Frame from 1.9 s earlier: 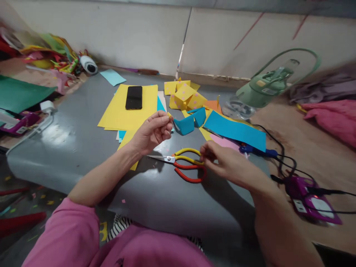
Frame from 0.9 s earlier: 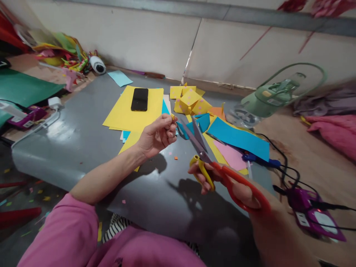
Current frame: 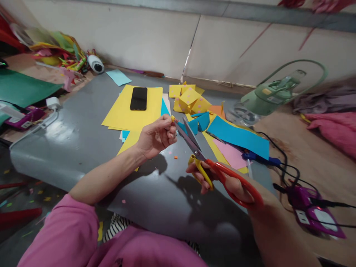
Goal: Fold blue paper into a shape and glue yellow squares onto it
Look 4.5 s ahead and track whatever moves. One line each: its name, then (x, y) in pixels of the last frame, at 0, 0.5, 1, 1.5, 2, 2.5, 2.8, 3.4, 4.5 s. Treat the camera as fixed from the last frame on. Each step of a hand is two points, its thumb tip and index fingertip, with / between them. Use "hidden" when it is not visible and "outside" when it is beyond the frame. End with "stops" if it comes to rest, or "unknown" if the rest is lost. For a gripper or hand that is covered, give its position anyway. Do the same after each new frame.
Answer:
scissors with red and yellow handles: (205, 162) (207, 160) (215, 155) (238, 150) (209, 163) (220, 153) (222, 155) (205, 162) (212, 162)
small folded yellow paper piece: (173, 119) (178, 122) (178, 122) (194, 151) (195, 159) (198, 155) (197, 149) (178, 124) (182, 127)
left hand: (175, 117)/(170, 123) (180, 120)/(173, 125) (181, 120)/(175, 124) (195, 150)/(190, 153) (191, 158)/(191, 161) (198, 157)/(194, 158) (199, 150)/(192, 150) (182, 121)/(177, 126) (183, 126)/(178, 127)
right hand: (206, 165)/(187, 170) (208, 166)/(191, 171) (225, 166)/(202, 173) (201, 156)/(214, 154) (194, 162)/(203, 158) (192, 158)/(208, 156) (195, 164)/(206, 156) (202, 180)/(196, 173) (203, 179)/(203, 175)

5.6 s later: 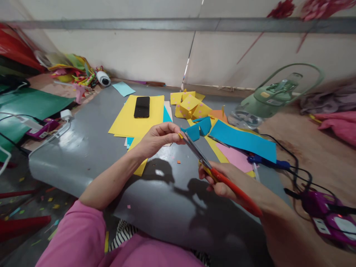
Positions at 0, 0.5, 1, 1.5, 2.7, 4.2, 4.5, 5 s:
scissors with red and yellow handles: (209, 167) (220, 159) (205, 163) (216, 159) (206, 159) stops
small folded yellow paper piece: (181, 136) (195, 159) (196, 159) (197, 159) (179, 139) stops
left hand: (181, 135)/(179, 135) (193, 158)/(193, 159) (191, 162)/(189, 164) (193, 161)/(193, 161) (193, 144)/(180, 142) (190, 142)/(180, 141) stops
right hand: (214, 189)/(202, 181) (195, 164)/(207, 158) (197, 168)/(206, 162) (194, 161)/(207, 159) (192, 164)/(206, 159) (192, 163)/(208, 161) (192, 163)/(212, 163) (193, 161)/(215, 163)

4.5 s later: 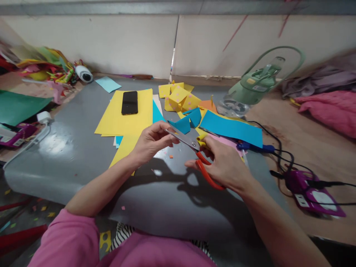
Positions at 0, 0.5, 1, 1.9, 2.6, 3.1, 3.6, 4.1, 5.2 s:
scissors with red and yellow handles: (198, 151) (198, 149) (198, 148) (197, 159) (206, 156) (217, 150) (200, 157) (206, 155) (196, 149)
small folded yellow paper piece: (168, 132) (168, 131) hidden hidden (187, 154) (190, 149) (188, 150) (187, 151) (174, 134)
left hand: (180, 135)/(170, 134) (179, 135)/(171, 134) (178, 135)/(171, 135) (181, 157)/(183, 154) (185, 157)/(185, 157) (191, 151)/(186, 151) (182, 153)/(182, 156) (185, 154)/(185, 154) (177, 135)/(170, 133)
right hand: (184, 156)/(204, 154) (184, 154)/(206, 154) (183, 155)/(207, 154) (192, 161)/(195, 155) (185, 158)/(198, 152) (187, 150)/(203, 149) (187, 158)/(195, 149) (185, 155)/(197, 151) (180, 156)/(197, 148)

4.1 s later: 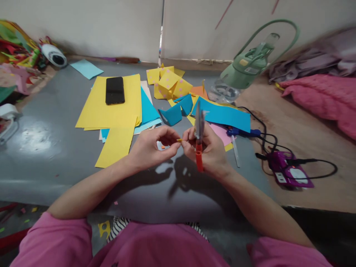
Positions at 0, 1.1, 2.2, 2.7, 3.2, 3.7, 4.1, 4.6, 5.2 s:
scissors with red and yellow handles: (199, 142) (189, 137) stops
small folded yellow paper piece: (180, 140) (164, 122) (162, 121) (160, 120) (160, 119) (160, 120) (159, 120) (160, 120) (164, 120)
left hand: (178, 144)/(178, 143) (168, 123)/(161, 121) (169, 123)/(160, 122) (168, 123)/(160, 122) (168, 123)/(159, 122) (169, 123)/(160, 123) (168, 123)/(159, 123) (167, 124)/(160, 124) (172, 126)/(163, 126)
right hand: (177, 145)/(190, 139) (172, 146)/(190, 136) (172, 150)/(189, 140) (173, 148)/(194, 143) (174, 145)/(197, 143) (175, 146)/(195, 142) (175, 145)/(197, 141) (176, 145)/(197, 142) (175, 148)/(193, 141)

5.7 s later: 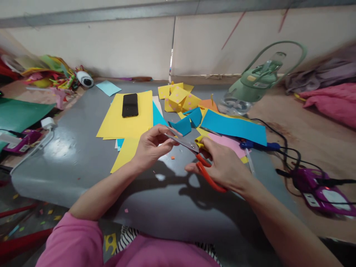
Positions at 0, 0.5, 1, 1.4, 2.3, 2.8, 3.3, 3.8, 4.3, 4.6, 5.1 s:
scissors with red and yellow handles: (197, 151) (197, 151) (197, 151) (203, 147) (204, 144) (203, 146) (207, 141) (206, 142) (204, 146) (214, 155) (222, 154)
small folded yellow paper piece: (175, 136) (171, 134) (170, 133) (173, 133) (183, 149) (187, 155) (189, 154) (187, 152) (182, 147) (170, 146) (177, 151)
left hand: (179, 140)/(172, 139) (180, 139)/(171, 138) (180, 139)/(169, 139) (176, 133)/(169, 135) (188, 150)/(179, 150) (194, 159)/(181, 158) (186, 153)/(183, 153) (191, 152)/(182, 153) (185, 146)/(178, 147) (171, 147)/(167, 147) (179, 154)/(176, 149)
right hand: (182, 161)/(199, 155) (183, 160)/(202, 155) (182, 160)/(204, 156) (188, 161)/(205, 158) (183, 155)/(196, 150) (183, 158)/(193, 151) (186, 156)/(194, 150) (185, 154)/(193, 150) (185, 154)/(196, 150) (210, 163)/(221, 160) (226, 158)/(233, 156)

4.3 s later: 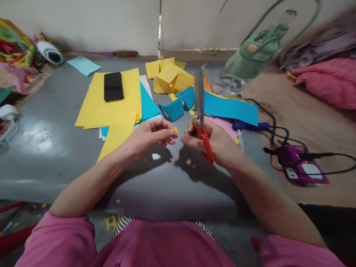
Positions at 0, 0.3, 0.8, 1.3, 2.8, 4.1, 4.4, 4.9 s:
scissors with red and yellow handles: (201, 128) (209, 138) (216, 136) hidden (226, 141) stops
small folded yellow paper piece: (175, 131) (162, 131) (169, 136) (169, 139) (173, 152) stops
folded blue paper shape: (177, 107) (177, 107) (177, 107) (177, 107) (177, 107) (177, 113) (174, 116) (173, 121)
dark blue hot glue gun: (246, 127) (246, 127) (246, 127) (246, 127) (246, 127) hidden outside (205, 109)
left hand: (179, 129)/(171, 132) (163, 133)/(158, 132) (172, 139)/(169, 134) (172, 143)/(168, 144) (134, 131)/(128, 125) (165, 116)/(159, 121) (161, 114)/(157, 122) (155, 118)/(153, 120)
right hand: (178, 139)/(191, 133) (204, 147)/(215, 142) (219, 140)/(226, 138) unknown

